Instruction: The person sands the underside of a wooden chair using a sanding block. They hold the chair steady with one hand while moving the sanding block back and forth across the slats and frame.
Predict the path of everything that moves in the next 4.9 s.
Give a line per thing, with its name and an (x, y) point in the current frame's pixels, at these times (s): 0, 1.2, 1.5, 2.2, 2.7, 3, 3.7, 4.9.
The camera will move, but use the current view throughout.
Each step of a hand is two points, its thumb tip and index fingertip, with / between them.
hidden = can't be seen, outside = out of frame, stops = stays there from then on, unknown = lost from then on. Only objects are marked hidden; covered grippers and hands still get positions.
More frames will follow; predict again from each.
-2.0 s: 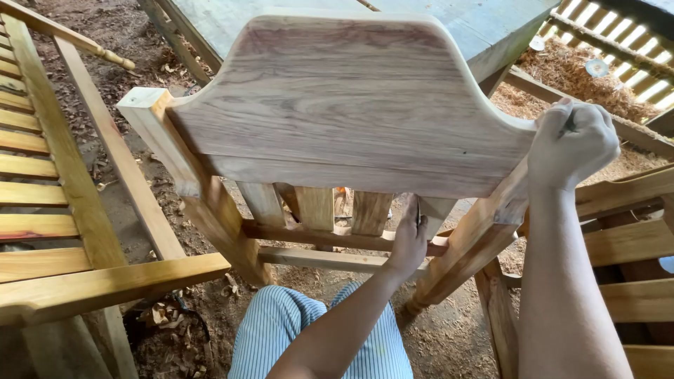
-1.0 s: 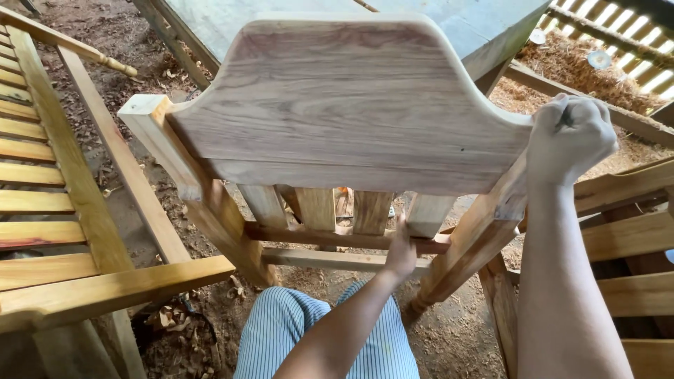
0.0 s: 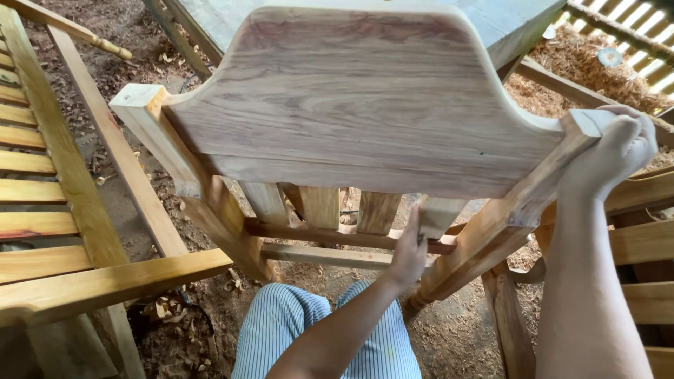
gray sanding block: (420, 232) (428, 211) (435, 210) (422, 227) (425, 226) (427, 225) (431, 223) hidden
left hand: (426, 232)/(414, 200) (432, 210)/(430, 192) (447, 212)/(452, 201) (424, 238)/(418, 201) (426, 239)/(422, 205) (428, 242)/(430, 217) (429, 219)/(425, 192) (420, 247)/(423, 228)
right hand: (626, 125)/(602, 124) (648, 132)/(622, 119) (646, 125)/(626, 118) (646, 137)/(616, 128) (643, 135)/(614, 122) (657, 134)/(615, 125) (646, 140)/(611, 128) (628, 134)/(598, 131)

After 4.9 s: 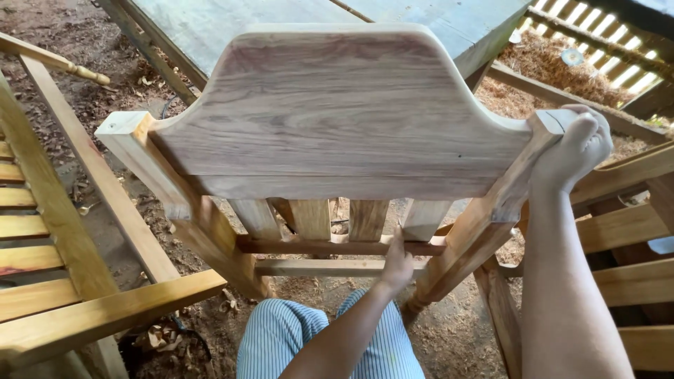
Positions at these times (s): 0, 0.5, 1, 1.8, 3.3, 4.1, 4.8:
gray sanding block: hidden (399, 260) (437, 287) (441, 216) (437, 220) (438, 208) (419, 226)
left hand: (411, 244)/(412, 226) (383, 268)/(397, 254) (408, 248)/(450, 247) (434, 207)/(451, 200) (390, 203)/(403, 204) (388, 207)/(393, 214) (414, 224)/(403, 200)
right hand: (591, 117)/(564, 117) (443, 249)/(482, 236) (440, 294)/(439, 291) (427, 219)/(443, 196) (430, 227)/(437, 203) (428, 222)/(432, 198) (411, 239)/(427, 224)

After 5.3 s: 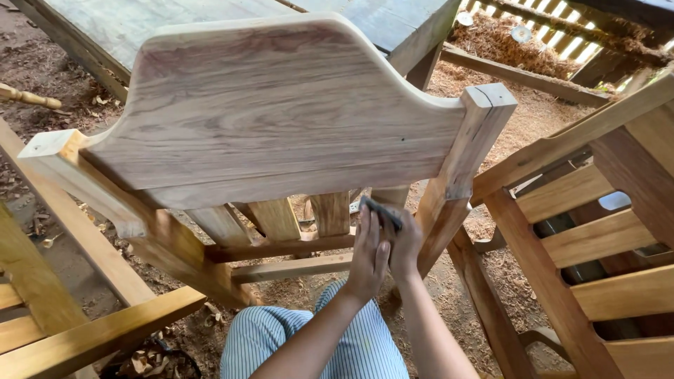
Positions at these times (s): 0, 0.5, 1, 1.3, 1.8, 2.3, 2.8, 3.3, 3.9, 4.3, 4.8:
gray sanding block: (381, 213) (384, 225) (382, 229) (404, 264) (423, 318) (366, 253) (354, 225) (353, 213) (360, 231) (365, 241) (360, 226)
left hand: (384, 243)/(374, 210) (382, 230)/(370, 211) (390, 242)/(364, 218) (384, 245)/(401, 225) (375, 258)/(397, 237) (323, 253)/(339, 235) (262, 210)/(207, 177) (264, 205)/(212, 172) (322, 228)/(320, 199) (332, 248)/(357, 223) (343, 258)/(342, 259)
right hand: (398, 213)/(384, 216) (402, 220)/(387, 216) (391, 227)/(386, 231) (403, 265)/(406, 271) (423, 319)/(430, 314) (359, 255)/(366, 230) (348, 239)/(354, 221) (341, 224)/(359, 203) (344, 209)/(361, 190) (360, 249)/(359, 241) (359, 237)/(359, 216)

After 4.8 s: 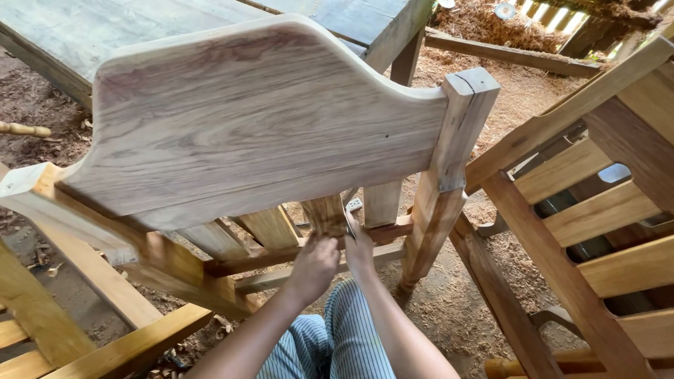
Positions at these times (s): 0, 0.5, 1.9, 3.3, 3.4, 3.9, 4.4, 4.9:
gray sanding block: (350, 224) (345, 203) (344, 207) (336, 220) (346, 231) (349, 223) (358, 251) (403, 281)
left hand: (335, 258)/(335, 259) (304, 254)/(296, 231) (312, 273)/(307, 236) (302, 287)/(312, 275) (302, 268)/(314, 263) (295, 243)/(296, 252) (352, 247)/(356, 240) (338, 261)/(351, 238)
right hand: (350, 235)/(349, 214) (342, 222)/(340, 203) (342, 222)/(342, 189) (326, 221)/(340, 207) (339, 244)/(350, 222) (341, 238)/(355, 212) (356, 256)/(358, 236) (402, 287)/(403, 267)

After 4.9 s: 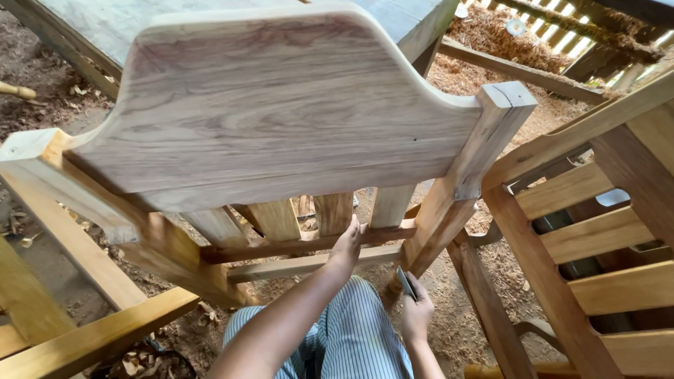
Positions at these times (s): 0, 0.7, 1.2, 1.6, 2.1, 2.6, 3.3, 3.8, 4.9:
gray sanding block: (406, 284) (408, 288) (390, 273) (369, 274) (365, 262) (366, 227) (364, 218) (367, 228) (362, 229)
left hand: (343, 259)/(357, 238) (370, 257)/(360, 214) (373, 259)/(365, 242) (365, 254)/(363, 263) (359, 251)/(362, 260) (323, 260)/(313, 229) (313, 250)/(313, 225) (306, 258)/(312, 226) (313, 255)/(311, 227)
right hand: (405, 290)/(408, 271) (410, 300)/(413, 280) (392, 285)/(393, 267) (377, 287)/(378, 268) (357, 284)/(375, 266) (365, 238)/(369, 224) (362, 224)/(371, 229) (367, 238)/(375, 246) (362, 234)/(355, 239)

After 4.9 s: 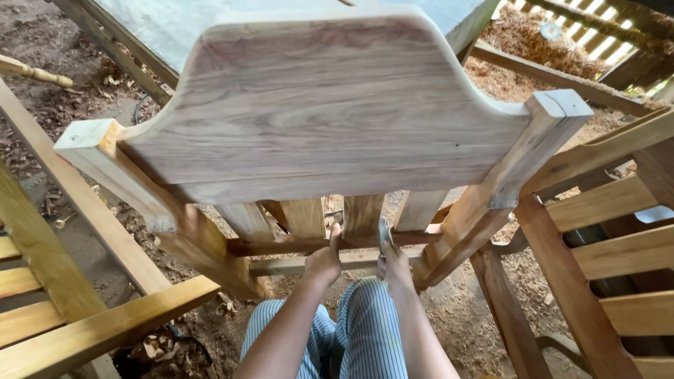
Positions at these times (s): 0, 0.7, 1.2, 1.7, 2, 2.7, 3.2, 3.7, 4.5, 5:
gray sanding block: (383, 234) (383, 231) (384, 231) (386, 226) (386, 221) (381, 239) (383, 232) (387, 216) (385, 243) (348, 254)
left hand: (332, 256)/(331, 228) (333, 252)/(332, 228) (332, 256)/(331, 226) (335, 251)/(332, 227) (346, 254)/(341, 230) (366, 233)/(335, 197) (362, 234)/(337, 196) (358, 236)/(335, 195) (360, 256)/(341, 213) (351, 261)/(346, 255)
right hand: (383, 239)/(376, 243) (387, 237)/(377, 247) (382, 242)/(385, 230) (383, 235)/(390, 237) (391, 229)/(382, 237) (375, 245)/(382, 222) (377, 242)/(381, 222) (379, 228)/(381, 215) (380, 247)/(380, 229) (386, 232)/(390, 208)

